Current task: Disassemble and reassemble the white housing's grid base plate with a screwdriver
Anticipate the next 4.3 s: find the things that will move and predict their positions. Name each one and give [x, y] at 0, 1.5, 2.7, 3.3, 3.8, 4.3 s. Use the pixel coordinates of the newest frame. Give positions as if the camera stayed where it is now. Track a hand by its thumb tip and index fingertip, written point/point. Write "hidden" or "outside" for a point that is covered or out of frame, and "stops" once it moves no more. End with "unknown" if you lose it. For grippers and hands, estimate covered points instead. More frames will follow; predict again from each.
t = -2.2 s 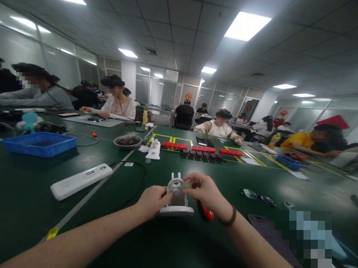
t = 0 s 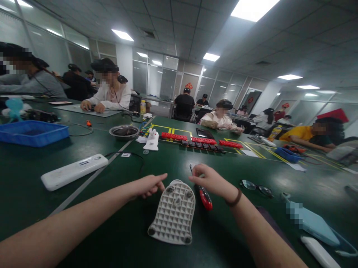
white plastic housing with grid base: [173, 213] [173, 213] [173, 213] [173, 213] [173, 213] [178, 220]
red and black screwdriver: [204, 195] outside [336, 163] [350, 178] [351, 175] outside
small dark screw: hidden [193, 175] [197, 174] [195, 170] [193, 165] [212, 161]
left hand: [165, 175]/[162, 185] [192, 176]/[198, 147] [188, 178]/[204, 144] [188, 179]/[198, 141] [171, 137]/[173, 131] [172, 188]/[175, 197]
right hand: [189, 179]/[193, 181] outside/[345, 167] [320, 149]/[291, 152] [350, 166]/[313, 162] [354, 164]/[325, 160] outside/[351, 153]

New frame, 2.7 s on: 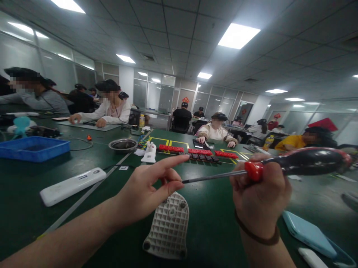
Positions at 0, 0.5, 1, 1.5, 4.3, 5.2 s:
white plastic housing with grid base: [168, 227] [168, 227] [168, 227] [172, 229] [196, 200] [192, 190]
red and black screwdriver: [268, 168] [272, 177] [275, 175] [294, 170] hidden [262, 169]
small dark screw: [183, 182] [180, 177] [180, 173] [186, 166] hidden hidden
left hand: [177, 185]/[188, 157] [177, 186]/[184, 154] [165, 151]/[168, 145] [167, 199]/[170, 209] [195, 179]/[210, 191] [187, 173]/[205, 187]
right hand: [265, 159]/[252, 162] [275, 170]/[261, 168] [281, 169]/[269, 167] [303, 163]/[286, 161] unknown

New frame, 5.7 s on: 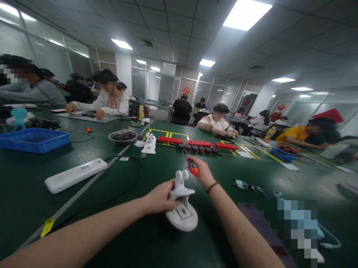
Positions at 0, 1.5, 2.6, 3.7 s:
white plastic housing with grid base: [182, 208] [170, 214] [164, 213] [147, 176]
red and black screwdriver: [192, 167] [197, 178] [186, 192] [186, 192]
small white hinge piece: [181, 179] hidden [214, 198] [214, 198]
left hand: [179, 202]/[183, 186] [167, 218]/[175, 182] [149, 239]/[151, 240] [148, 186]/[155, 180]
right hand: [190, 166]/[189, 158] [200, 170]/[204, 175] [136, 239]/[146, 239] [146, 186]/[158, 161]

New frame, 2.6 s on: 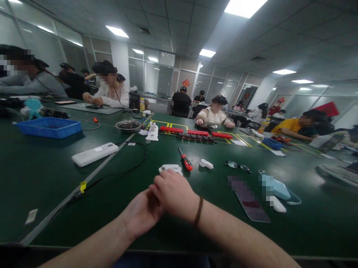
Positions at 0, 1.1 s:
white plastic housing with grid base: [171, 171] [156, 151]
left hand: [160, 188]/[163, 186] [156, 160]/[161, 156]
right hand: [154, 183]/[159, 185] [156, 155]/[164, 139]

